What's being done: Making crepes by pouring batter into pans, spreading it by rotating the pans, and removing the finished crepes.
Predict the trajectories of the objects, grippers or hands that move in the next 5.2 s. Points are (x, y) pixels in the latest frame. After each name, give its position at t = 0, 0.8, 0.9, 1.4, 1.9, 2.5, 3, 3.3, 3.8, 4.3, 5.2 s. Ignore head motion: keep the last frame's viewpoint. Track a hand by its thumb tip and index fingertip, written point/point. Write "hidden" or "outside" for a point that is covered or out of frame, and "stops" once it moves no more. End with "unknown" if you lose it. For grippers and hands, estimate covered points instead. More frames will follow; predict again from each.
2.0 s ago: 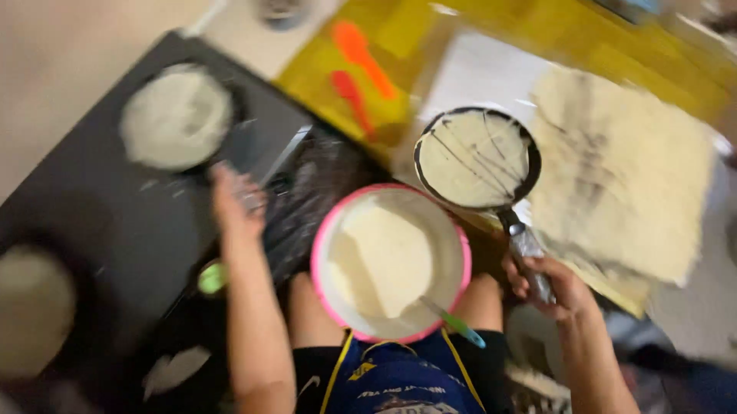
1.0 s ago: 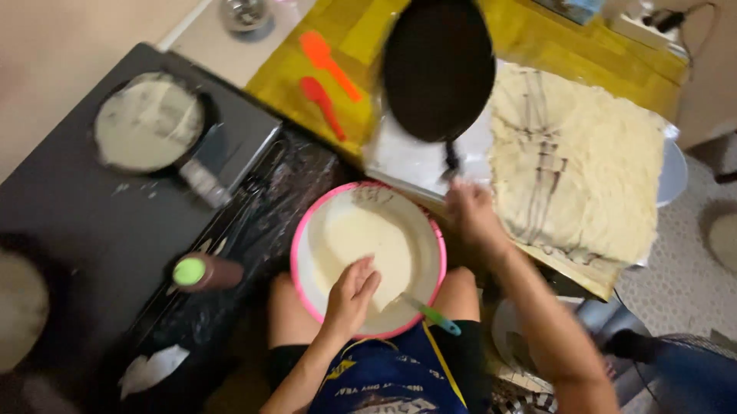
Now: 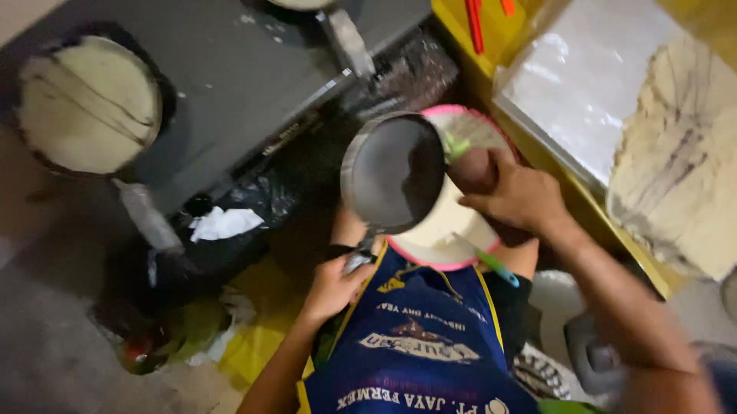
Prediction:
small black frying pan with wrapped handle: (394, 173) (485, 198) (474, 187) (123, 125) (447, 185) (449, 170) (453, 158) (450, 159) (490, 156) (506, 195) (484, 182)
chocolate squeeze bottle with green cap: (484, 178) (544, 253) (551, 220) (309, 133) (316, 136) stops
metal ladle with green handle: (484, 256) (484, 256) (484, 256) (484, 256) (474, 252) (524, 231) (517, 201) (526, 181) (522, 210) (545, 204) (495, 243)
left hand: (372, 267)/(362, 277) (439, 263)/(425, 272) (425, 256)/(414, 267) (275, 267)/(270, 267) (395, 262)/(374, 267) (394, 218)/(374, 216) (405, 202)/(392, 216) (396, 209)/(397, 230) (443, 223)/(436, 236) (439, 246)/(423, 251) (397, 231)/(383, 225)
right hand: (456, 198)/(487, 154) (519, 263)/(546, 232) (523, 218)/(556, 195) (297, 161)/(318, 114) (486, 265)/(497, 259) (553, 259)/(561, 250) (548, 242)/(548, 218) (554, 226)/(560, 201) (559, 258)/(562, 232) (558, 249)/(569, 230) (507, 269)/(506, 257)

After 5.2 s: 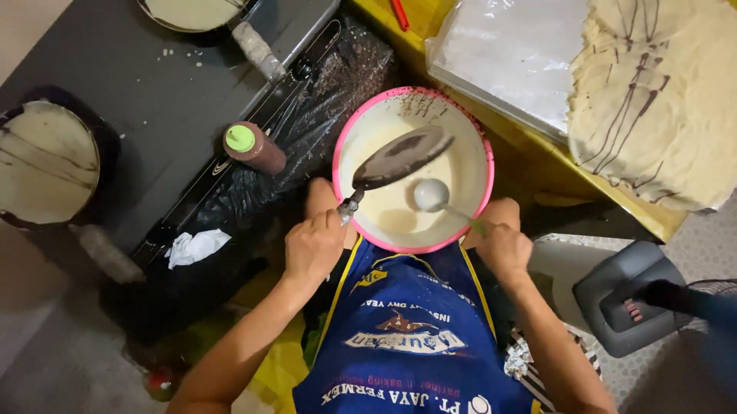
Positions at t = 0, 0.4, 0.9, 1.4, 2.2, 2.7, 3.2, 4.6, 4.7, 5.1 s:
small black frying pan with wrapped handle: (403, 158) (400, 170) (400, 162) (354, 144) (38, 166) (47, 168) stops
small black frying pan with wrapped handle: (43, 163) (43, 163) (43, 163) (29, 160) (395, 105) outside outside (332, 163) (387, 170) (431, 181)
chocolate squeeze bottle with green cap: (254, 147) (254, 147) (254, 147) (254, 147) (254, 147) (254, 147) (254, 147) (406, 173) (447, 210) (493, 221)
metal ladle with green handle: (463, 216) (455, 229) hidden hidden (466, 240) stops
left hand: (348, 223)/(333, 220) (355, 225)/(345, 222) (352, 222)/(357, 226) (296, 228)/(292, 221) (103, 234)/(119, 245) unknown
right hand: (483, 240)/(482, 229) (468, 247)/(471, 234) (339, 233)/(335, 216) (63, 238)/(75, 249) (464, 213)/(437, 191) (648, 109)/(693, 74) (694, 68)/(713, 28) (383, 198)/(404, 143) (418, 230)/(432, 177) (467, 228)/(491, 202)

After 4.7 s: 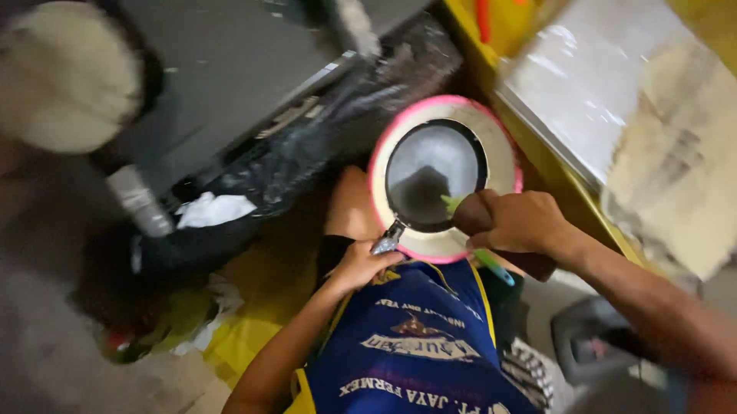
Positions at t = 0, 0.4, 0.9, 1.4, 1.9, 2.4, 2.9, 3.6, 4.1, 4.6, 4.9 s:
small black frying pan with wrapped handle: (435, 175) (478, 196) (398, 135) (168, 119) (426, 175) (444, 164) (448, 149) (458, 128) (481, 181) (490, 178) (453, 169)
chocolate squeeze bottle with green cap: (497, 230) (535, 249) (508, 168) (312, 114) stops
metal ladle with green handle: (486, 260) (486, 260) (486, 260) (486, 260) (472, 250) (524, 226) (515, 199) (526, 194) (517, 191) (541, 201) (527, 211)
left hand: (401, 256)/(385, 262) (437, 267)/(419, 269) (377, 239)/(368, 248) (294, 255)/(287, 252) (381, 242)/(360, 251) (386, 212)/(365, 207) (403, 196)/(390, 211) (429, 221)/(425, 229) (438, 223)/(416, 233) (427, 232)/(412, 241) (401, 219)/(381, 215)
right hand: (464, 242)/(482, 193) (509, 250)/(531, 230) (483, 164)/(513, 136) (331, 163)/(356, 115) (492, 242)/(491, 245) (561, 259)/(563, 248) (544, 243)/(547, 219) (562, 250)/(564, 224) (530, 233)/(540, 214) (552, 247)/(567, 230) (537, 247)/(546, 233)

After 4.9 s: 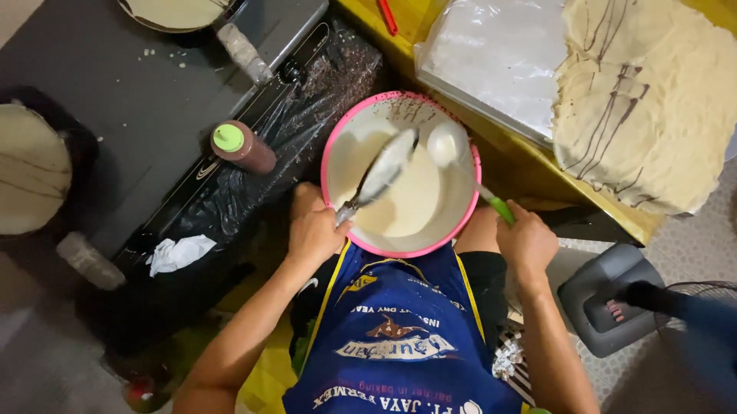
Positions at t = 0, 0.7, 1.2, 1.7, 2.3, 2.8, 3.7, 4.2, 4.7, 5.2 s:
small black frying pan with wrapped handle: (179, 9) (179, 9) (179, 9) (179, 9) outside (499, 78) outside outside (136, 128) (269, 166)
small black frying pan with wrapped handle: (387, 166) (398, 177) (385, 175) (372, 179) outside outside stops
chocolate squeeze bottle with green cap: (243, 147) (243, 147) (243, 147) (243, 147) (243, 147) (243, 147) (243, 147) (243, 147) (243, 147) (378, 159)
metal ladle with green handle: (478, 187) (449, 227) (459, 235) stops
left hand: (352, 225)/(335, 226) (334, 234)/(330, 229) (330, 234)/(328, 231) (346, 232)/(336, 238) (263, 72)/(280, 95) (206, 75)/(259, 65) (394, 204)/(404, 223) (419, 181)/(406, 161) (230, 244)/(223, 246) (292, 267)/(283, 276)
right hand: (501, 221)/(507, 205) (466, 242)/(458, 235) (493, 231)/(498, 226) (317, 111)/(320, 92) (344, 8)/(340, 32) (536, 186)/(507, 172) (694, 68)/(703, 32) (478, 121)/(489, 114) (266, 183)/(276, 134) (345, 175)/(382, 129)

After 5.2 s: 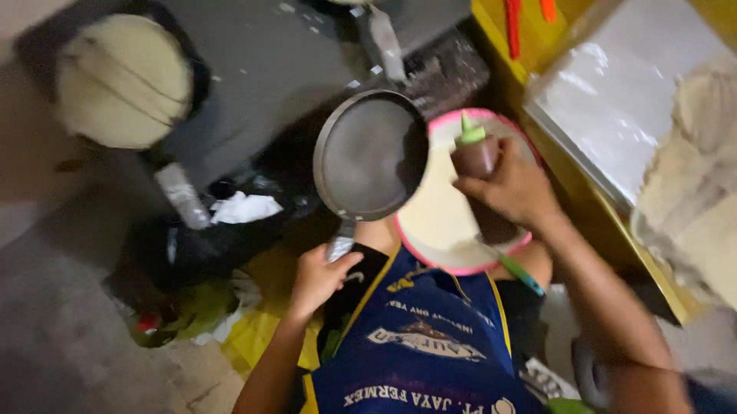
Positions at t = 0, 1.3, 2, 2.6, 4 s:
small black frying pan with wrapped handle: (371, 155) (263, 118) (453, 187) (462, 175) (500, 139)
chocolate squeeze bottle with green cap: (486, 184) (407, 139) (353, 128) stops
metal ladle with green handle: (507, 263) hidden (497, 257) (557, 241) (584, 221)
left hand: (360, 258)/(345, 263) (327, 244)/(319, 247) (409, 263)/(391, 272) (409, 231)/(382, 230) (459, 237)/(448, 246)
right hand: (450, 189)/(493, 154) (391, 160)/(417, 126) (502, 266)/(507, 264) (583, 268)/(581, 267) (625, 270)/(617, 257)

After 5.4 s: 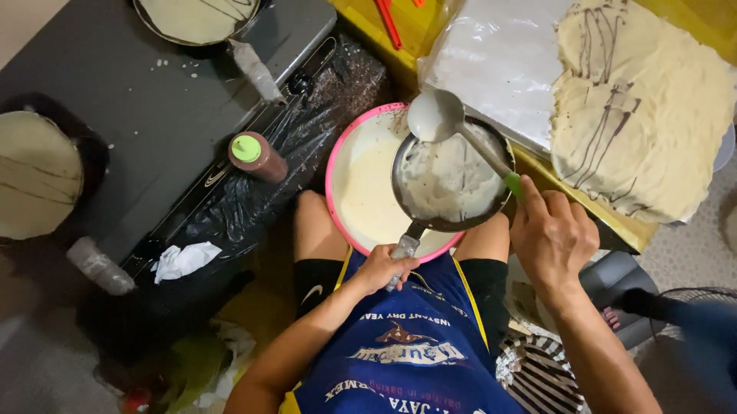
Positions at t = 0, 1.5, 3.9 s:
small black frying pan with wrapped handle: (31, 175) (31, 175) (620, 36)
small black frying pan with wrapped handle: (453, 174) (229, 124) (35, 176)
metal ladle with green handle: (484, 152) hidden (446, 247)
left hand: (421, 260)/(409, 265) (307, 268)/(303, 266) unknown
right hand: (524, 198)/(522, 179) (403, 234)/(407, 212) (653, 109)/(662, 81)

